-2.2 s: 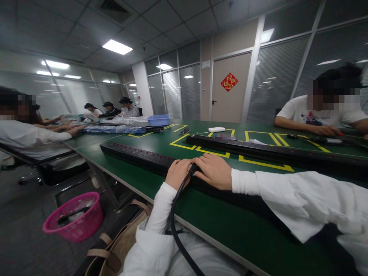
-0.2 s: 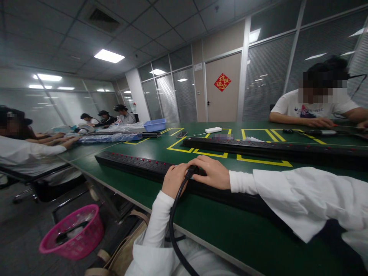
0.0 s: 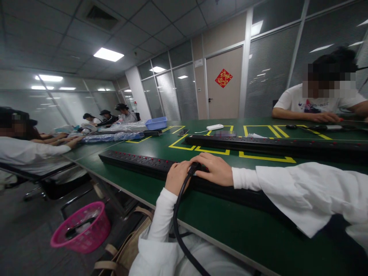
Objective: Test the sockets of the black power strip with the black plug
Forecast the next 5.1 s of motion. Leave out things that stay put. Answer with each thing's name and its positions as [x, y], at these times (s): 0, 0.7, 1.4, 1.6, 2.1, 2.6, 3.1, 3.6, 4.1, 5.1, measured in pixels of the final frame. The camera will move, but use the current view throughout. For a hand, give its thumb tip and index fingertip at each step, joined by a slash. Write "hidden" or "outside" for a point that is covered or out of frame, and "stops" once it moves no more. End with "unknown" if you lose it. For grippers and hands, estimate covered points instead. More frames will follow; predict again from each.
black plug with thick cord: [195, 167] [195, 168] [198, 171] [201, 165] [205, 164] [213, 166] [197, 163] [197, 164] [196, 164] [195, 169]
left hand: [189, 169]/[194, 164] [191, 170]/[195, 165] [192, 174]/[198, 168] [192, 171]/[197, 164] [194, 172]/[200, 163] [209, 184]/[208, 167] [197, 189]/[195, 168] [205, 182]/[197, 166] stops
right hand: [196, 172]/[191, 163] [198, 173]/[192, 164] [201, 172]/[196, 167] [203, 165]/[199, 160] [208, 164]/[204, 159] [214, 170]/[208, 163] [197, 168]/[196, 162] [197, 167]/[196, 163] [196, 169]/[194, 164] [195, 178]/[194, 168]

